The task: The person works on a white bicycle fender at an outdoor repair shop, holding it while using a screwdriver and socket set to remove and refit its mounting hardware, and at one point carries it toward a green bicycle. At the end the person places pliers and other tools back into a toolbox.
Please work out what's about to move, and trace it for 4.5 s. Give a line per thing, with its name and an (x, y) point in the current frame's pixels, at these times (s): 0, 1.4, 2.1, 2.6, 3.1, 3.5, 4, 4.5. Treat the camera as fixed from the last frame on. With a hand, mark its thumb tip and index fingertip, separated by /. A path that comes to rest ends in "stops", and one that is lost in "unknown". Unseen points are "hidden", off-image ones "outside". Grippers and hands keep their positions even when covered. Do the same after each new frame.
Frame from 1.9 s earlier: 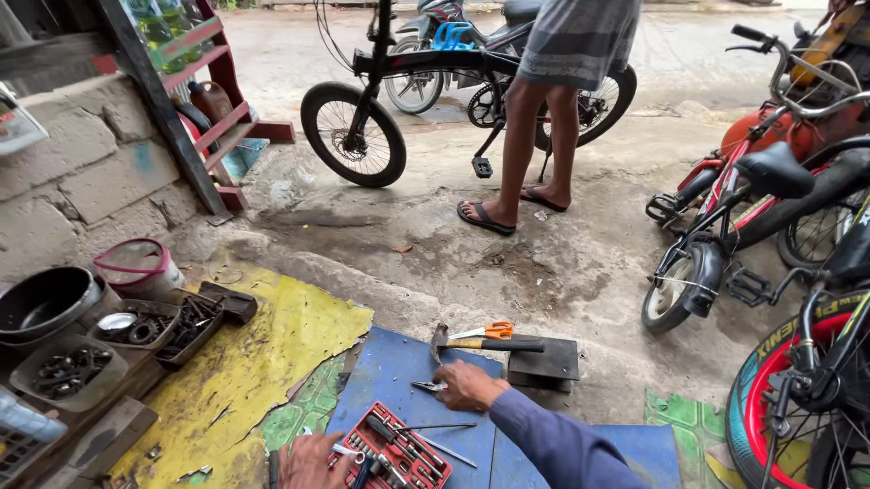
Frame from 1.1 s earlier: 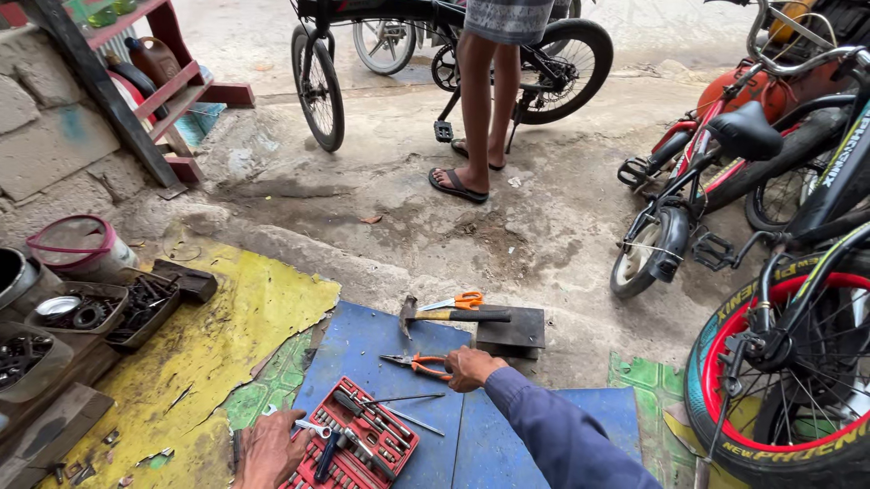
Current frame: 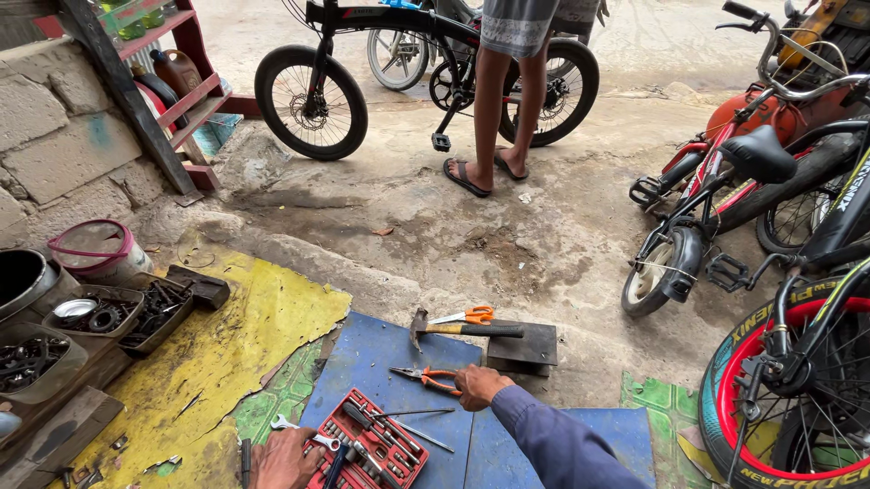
left hand: (320, 450)/(315, 435) (334, 446)/(327, 430) (338, 442)/(327, 424) unknown
right hand: (471, 395)/(469, 395) (474, 395)/(474, 390) (477, 393)/(470, 389) (476, 396)/(472, 386) (493, 389)/(484, 376) (474, 385)/(471, 375) (484, 369)/(481, 358) (494, 361)/(493, 349)

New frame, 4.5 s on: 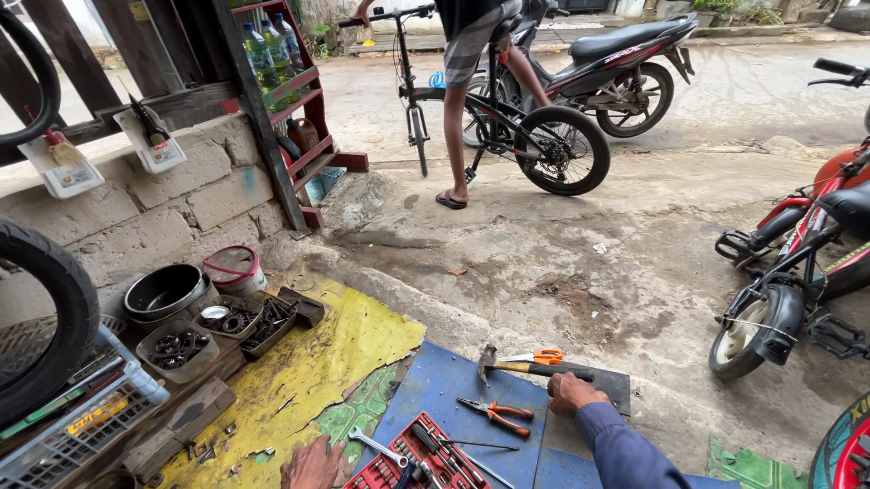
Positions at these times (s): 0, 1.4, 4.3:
left hand: (348, 436)/(330, 432) (332, 451)/(334, 425) (327, 460)/(325, 444)

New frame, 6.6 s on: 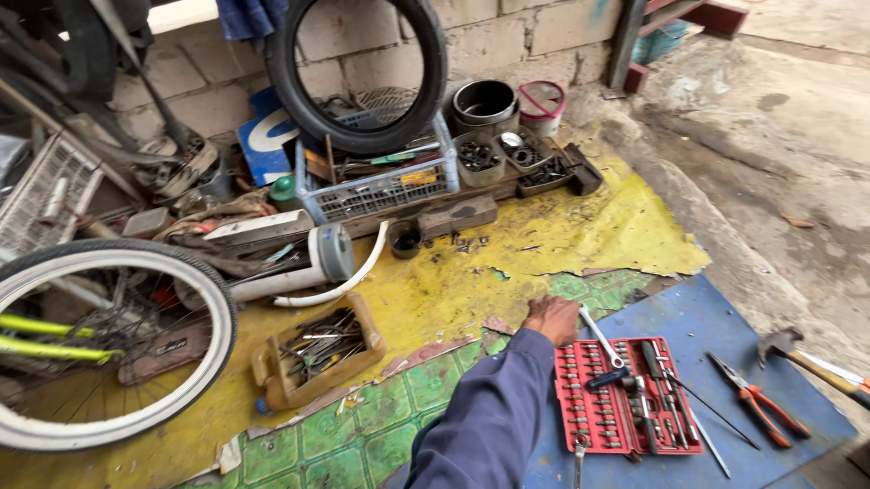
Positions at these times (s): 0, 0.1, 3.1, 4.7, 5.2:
left hand: (572, 328)/(574, 315) (572, 328)/(573, 317) (587, 242)/(603, 264) (316, 329)/(308, 322) (343, 267)/(340, 272)

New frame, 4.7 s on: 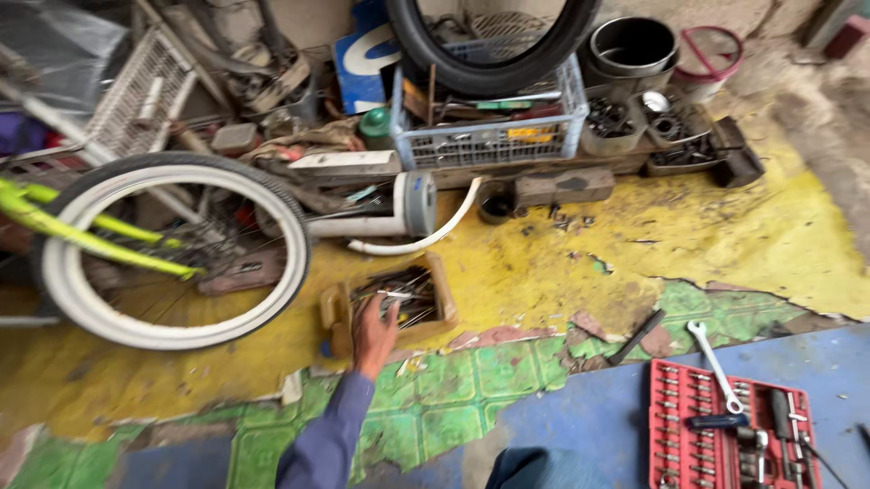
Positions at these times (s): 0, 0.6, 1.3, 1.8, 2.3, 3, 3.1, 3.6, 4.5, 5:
white bicycle fender: (435, 236) (435, 228) (391, 244) (618, 266) outside (791, 367) (786, 344) (739, 322) (781, 358) (792, 362)
left hand: (398, 298)/(389, 287) (430, 227)/(425, 231) (401, 237)/(383, 235) (557, 255)/(542, 260) outside (868, 355)/(828, 350) (851, 326)/(820, 336) (790, 300)/(774, 319) (850, 346)/(812, 352) (855, 350)/(817, 357)

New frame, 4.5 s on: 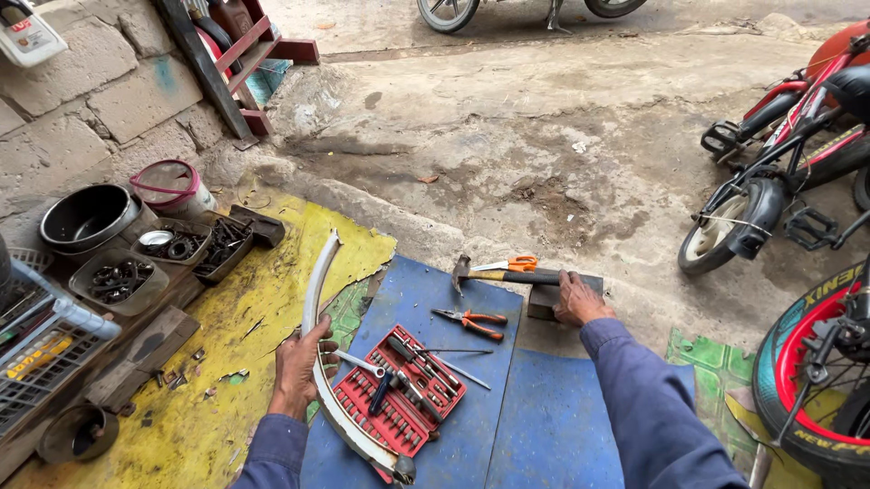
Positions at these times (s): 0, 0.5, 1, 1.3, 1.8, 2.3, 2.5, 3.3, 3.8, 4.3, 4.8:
white bicycle fender: (313, 356) (324, 349) (233, 393) (166, 423) (142, 438) (130, 436) (182, 407) (393, 278) (404, 292) (399, 307) (399, 315)
claw hammer with yellow and black handle: (506, 276) (482, 300) (481, 326) stops
dark steel I-beam block: (564, 296) (564, 296) (552, 292) (555, 305) (372, 314) (220, 305) stops
left hand: (325, 319)/(327, 333) (335, 315)/(338, 330) (235, 346)/(242, 365) (166, 379)/(177, 395) (131, 390)/(143, 410) (120, 391)/(135, 413) (180, 360)/(188, 381) (410, 317)/(365, 305) (407, 321)/(372, 312) (389, 328)/(375, 313) (399, 331)/(379, 313)
right hand: (549, 302)/(555, 262) (542, 296)/(555, 292) (557, 318)/(561, 263) (557, 325)/(569, 284) (380, 328)/(383, 296) (291, 304)/(293, 237) (373, 300)/(378, 246) (425, 260)/(415, 258) (450, 232)/(436, 241) (432, 248)/(434, 248) (443, 241)/(441, 259)

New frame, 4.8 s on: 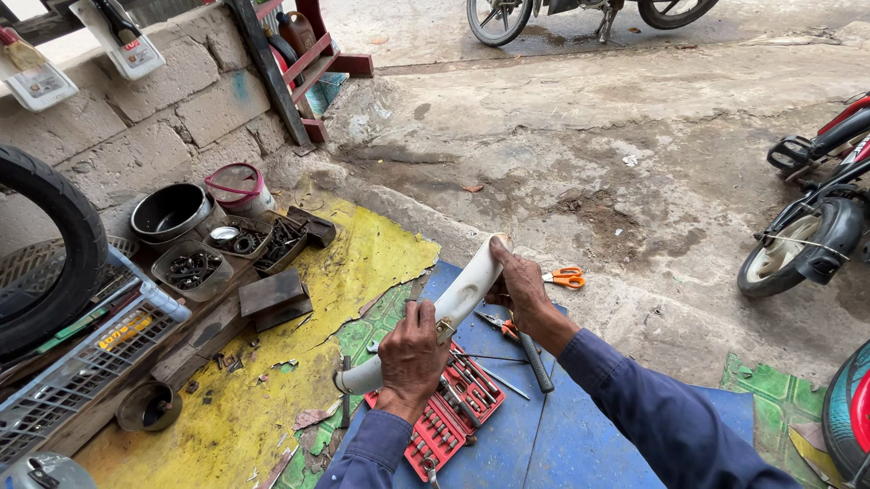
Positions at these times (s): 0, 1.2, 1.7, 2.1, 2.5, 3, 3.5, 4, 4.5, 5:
white bicycle fender: (446, 315) (388, 313) (317, 321) (276, 362) (188, 436) (226, 400) (271, 369) (295, 372) (293, 379) (309, 351)
claw hammer with yellow and black handle: (527, 344) (527, 344) (527, 344) (525, 335) (521, 323) (394, 443) outside stops
orange-handled scissors: (555, 277) (555, 277) (555, 277) (555, 277) (555, 277) (555, 277) (555, 277) (555, 277) (560, 286) (501, 338)
left hand: (446, 330)/(429, 311) (413, 334)/(378, 325) (345, 337)/(310, 335) (301, 379)/(261, 376) (226, 449)/(176, 455) (261, 420)/(211, 422) (293, 399)/(253, 397) (312, 401)/(279, 391) (309, 411)/(274, 401) (325, 380)/(290, 366)
right hand: (493, 245)/(489, 264) (523, 284)/(518, 297) (534, 312)/(544, 312) (524, 373)/(533, 334) (526, 349)/(540, 338) (420, 468)/(421, 446) (445, 387)/(445, 380) (554, 297)/(556, 269) (561, 291)/(561, 278) (502, 324)/(508, 313)

